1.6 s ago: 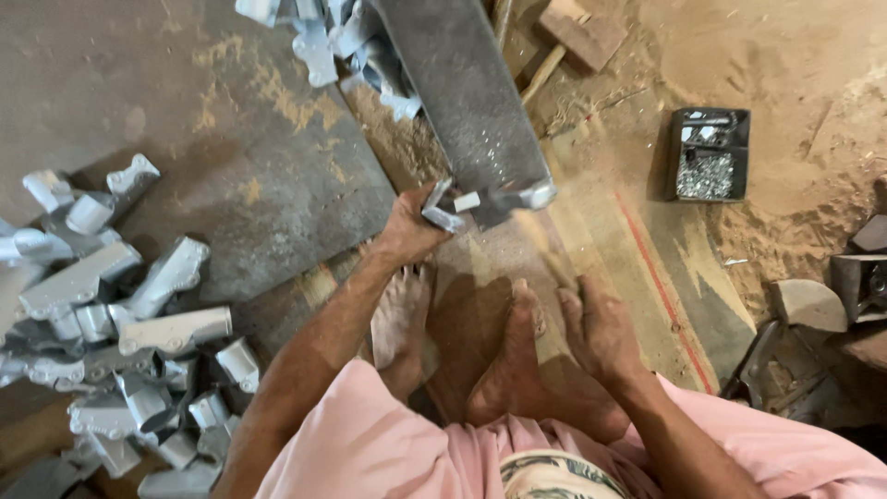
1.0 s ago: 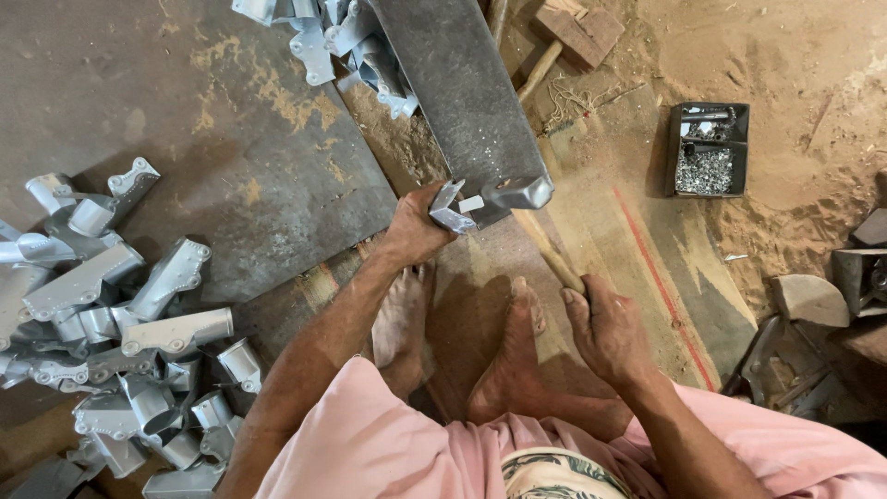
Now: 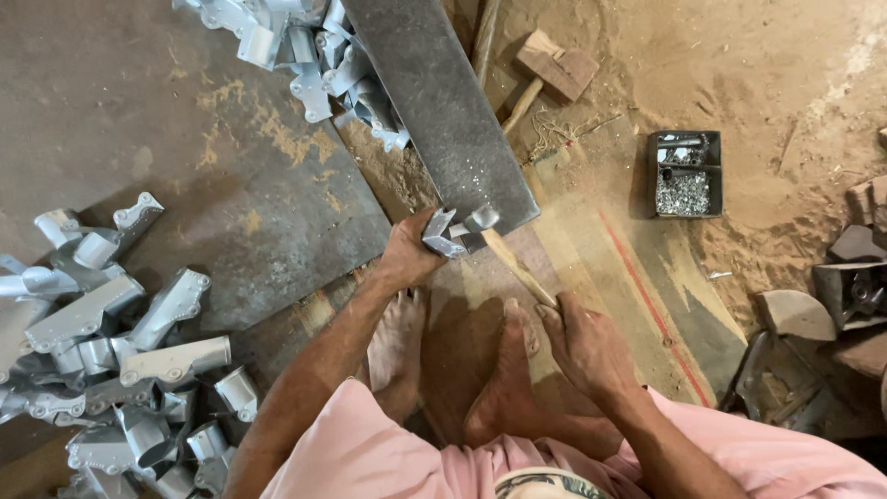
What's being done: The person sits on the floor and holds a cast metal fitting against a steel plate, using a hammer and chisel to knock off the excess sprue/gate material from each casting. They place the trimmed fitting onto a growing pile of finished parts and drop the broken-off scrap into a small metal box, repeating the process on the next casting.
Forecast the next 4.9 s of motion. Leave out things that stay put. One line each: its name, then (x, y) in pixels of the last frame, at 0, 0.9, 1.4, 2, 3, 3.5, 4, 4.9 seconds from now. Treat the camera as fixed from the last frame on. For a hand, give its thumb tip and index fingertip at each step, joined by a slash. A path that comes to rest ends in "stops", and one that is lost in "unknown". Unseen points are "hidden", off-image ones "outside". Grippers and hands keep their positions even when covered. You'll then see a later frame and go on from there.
steel hammer with wooden handle: (502, 249) (601, 228) (537, 231) (549, 247) stops
silver metal fitting: (443, 234) (431, 206) (461, 204) hidden hidden hidden hidden hidden
silver metal fitting: hidden hidden hidden outside outside outside outside (378, 254)
left hand: (453, 249)/(448, 220) (452, 232)/(429, 183) (470, 227)/(451, 179) (113, 312)/(147, 304) outside outside outside (392, 290)/(366, 262)
right hand: (544, 313)/(555, 309) (606, 291)/(611, 291) (553, 284)/(564, 283) (644, 208)/(632, 205) (536, 301)/(534, 283) unknown

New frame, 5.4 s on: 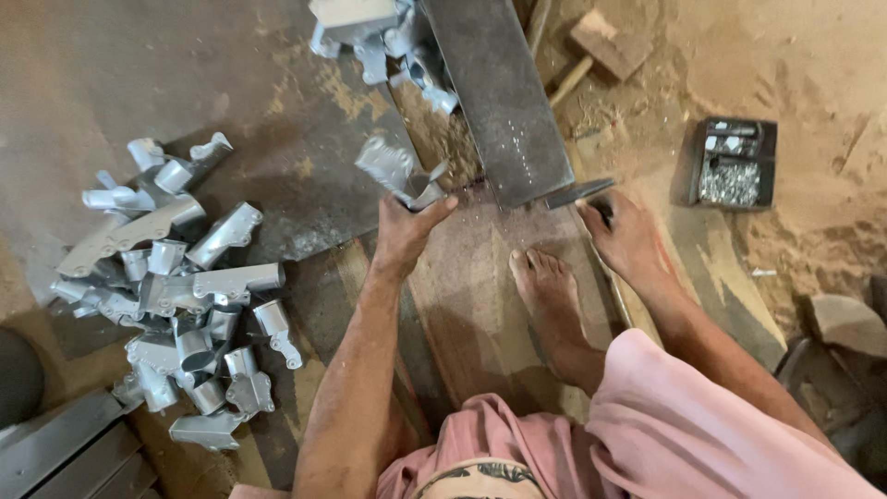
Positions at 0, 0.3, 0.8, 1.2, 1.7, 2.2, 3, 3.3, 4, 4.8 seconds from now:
steel hammer with wooden handle: (590, 236) (594, 233) (617, 199) (580, 208) (553, 220) (569, 225) (553, 217) (655, 171) (585, 207) (631, 221)
silver metal fitting: (399, 173) (452, 197) (475, 203) (481, 208) (483, 208) (485, 207) (482, 203) (492, 172) (508, 177) (120, 337)
left hand: (456, 201)/(438, 187) (477, 212)/(442, 177) (486, 217)/(476, 193) (482, 227)/(477, 200) (485, 226)/(478, 200) (483, 226)/(478, 197) (484, 219)/(476, 184) (507, 201)/(490, 158) (516, 198)/(505, 156) (236, 186)/(231, 185)
right hand: (584, 211)/(593, 206) (608, 267)/(627, 268) (633, 249)/(644, 254) (605, 254)/(621, 257) (586, 263)/(606, 261) (587, 263)/(602, 249) (579, 253)/(595, 245) (648, 220)/(647, 220) (598, 242)/(606, 251) (702, 190)/(703, 183)

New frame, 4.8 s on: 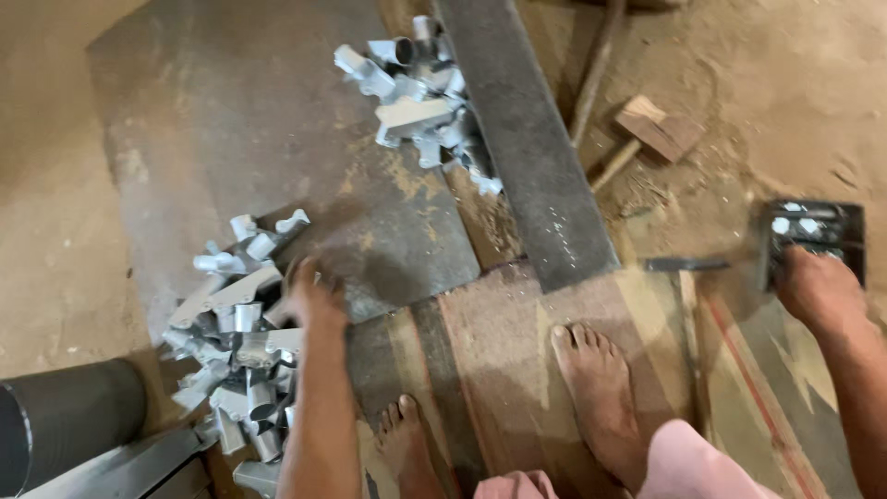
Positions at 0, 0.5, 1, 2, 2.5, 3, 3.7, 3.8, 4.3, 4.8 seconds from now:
steel hammer with wooden handle: (689, 312) (689, 312) (689, 312) (689, 312) (689, 312) (689, 312) (656, 306) (626, 308) (611, 319) (600, 302)
silver metal fitting: (416, 115) (416, 115) (416, 295) (496, 283) (499, 279) (524, 288) stops
left hand: (310, 255)/(306, 254) (397, 117)/(392, 124) (427, 304)/(410, 264) (519, 303)/(507, 274) (519, 297)/(513, 271) (536, 307)/(530, 277) stops
right hand: (782, 269)/(785, 261) (855, 259)/(854, 258) (871, 273)/(875, 272) (589, 287)/(588, 288) (553, 285)/(556, 278) (701, 314)/(720, 320) (685, 355)/(702, 366) (658, 354)/(680, 359) (640, 354)/(662, 351) (634, 352)/(661, 347)

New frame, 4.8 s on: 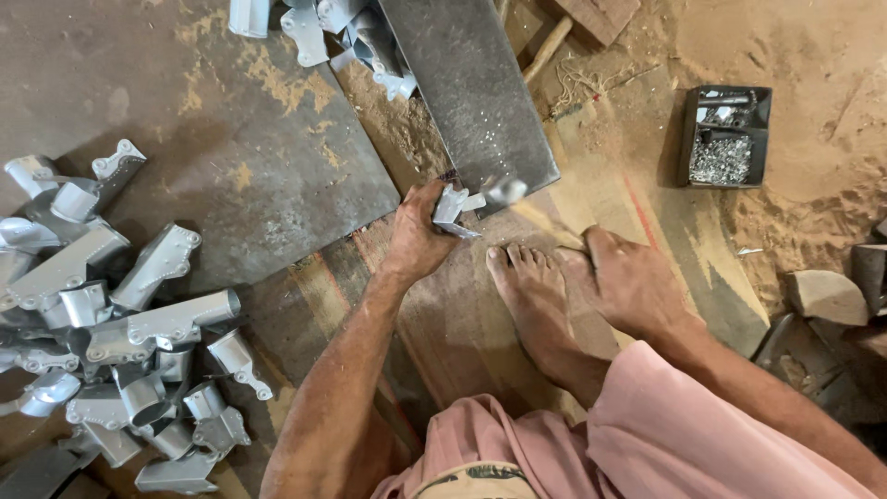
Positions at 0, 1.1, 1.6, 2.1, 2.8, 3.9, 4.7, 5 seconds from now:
steel hammer with wooden handle: (534, 215) (547, 223) (540, 237) (566, 194) (650, 177) (665, 204) stops
silver metal fitting: (455, 211) (452, 212) (453, 213) (455, 209) (457, 171) (75, 343) stops
silver metal fitting: hidden hidden hidden hidden hidden (369, 43) (361, 59) (293, 145)
left hand: (461, 229)/(453, 188) (459, 224)/(453, 195) (456, 226)/(453, 197) (457, 222)/(452, 190) (490, 198)/(464, 147) (81, 279)/(114, 262) (367, 88)/(352, 75) (274, 179)/(260, 149)
right hand: (570, 262)/(593, 252) (567, 262)/(588, 248) (568, 265)/(589, 256) (602, 239)/(607, 247) (646, 223)/(643, 238) (523, 194)/(529, 186) (512, 198)/(527, 194) (538, 196)/(534, 202)

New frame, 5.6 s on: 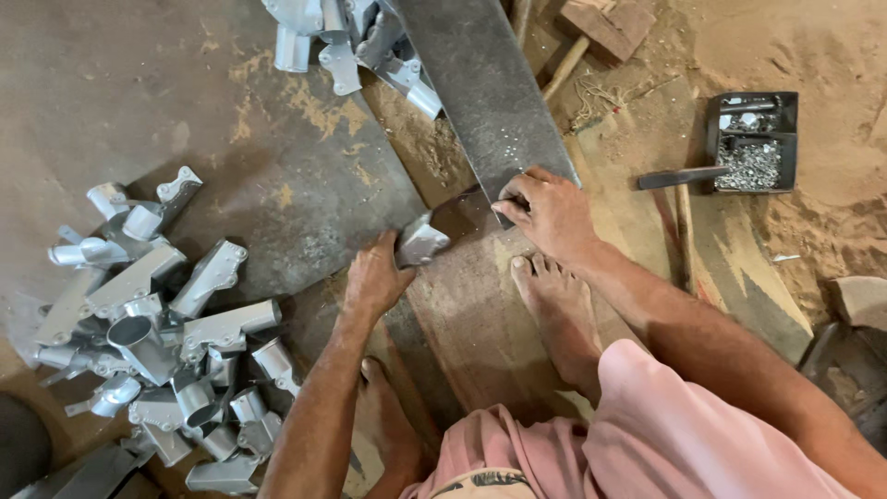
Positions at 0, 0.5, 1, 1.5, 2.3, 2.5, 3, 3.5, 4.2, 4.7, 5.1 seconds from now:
steel hammer with wooden handle: (685, 222) (685, 222) (688, 223) (590, 219) (581, 230) (545, 225) (692, 226) (632, 177) (582, 191) (642, 232) (642, 232)
silver metal fitting: (421, 241) (439, 219) (472, 220) (475, 219) (476, 218) (476, 219) (476, 220) (461, 180) (494, 185) (178, 253) (178, 253)
left hand: (414, 265)/(394, 229) (461, 237)/(452, 210) (483, 242)/(480, 210) (487, 240)/(481, 208) (488, 236)/(481, 208) (489, 235)/(482, 203) (486, 239)/(476, 201) (494, 203)/(463, 159) (500, 203)/(477, 167) (279, 205)/(276, 197) (295, 35)/outside
right hand: (495, 209)/(510, 200) (629, 198)/(617, 195) (689, 271)/(708, 276) (641, 272)/(654, 275) (613, 272)/(627, 262) (608, 278)/(631, 274) (656, 259)/(645, 254) (646, 234)/(655, 237) (617, 241)/(622, 235) (665, 267)/(666, 264) (669, 258)/(656, 257)

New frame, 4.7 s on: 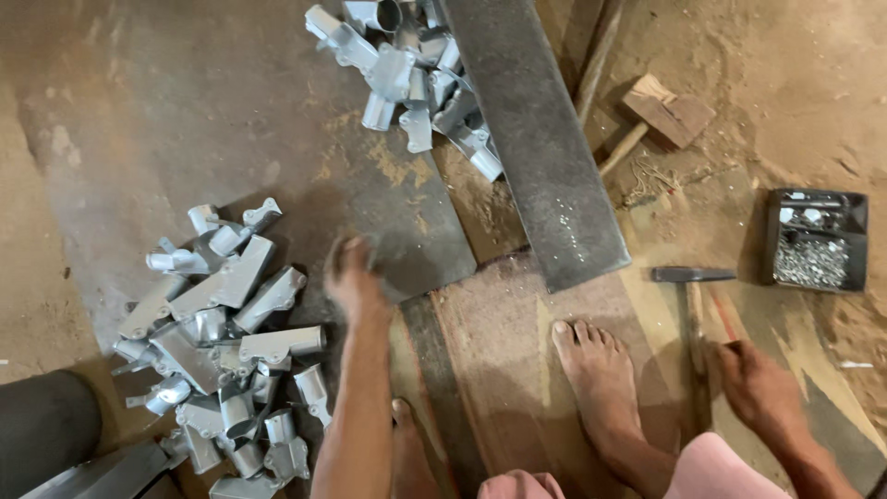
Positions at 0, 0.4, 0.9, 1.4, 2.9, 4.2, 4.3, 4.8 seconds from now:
steel hammer with wooden handle: (694, 319) (694, 319) (694, 319) (694, 319) (619, 307) (671, 285) (736, 344) (682, 269)
silver metal fitting: (391, 72) (391, 72) (377, 182) (448, 239) (530, 278) (527, 277) (526, 277) (503, 234)
left hand: (347, 243)/(345, 235) (385, 102)/(354, 68) (398, 206)/(383, 192) (474, 266)/(466, 230) (536, 301)/(530, 265) (530, 296)/(525, 262) (529, 296)/(523, 261) (531, 266)/(508, 223)
right hand: (719, 354)/(721, 352) (725, 345)/(710, 343) (677, 319)/(674, 317) (552, 275)/(556, 264) (659, 349)/(676, 345) (677, 341)/(680, 332) (660, 351)/(659, 335) (692, 318)/(705, 319)

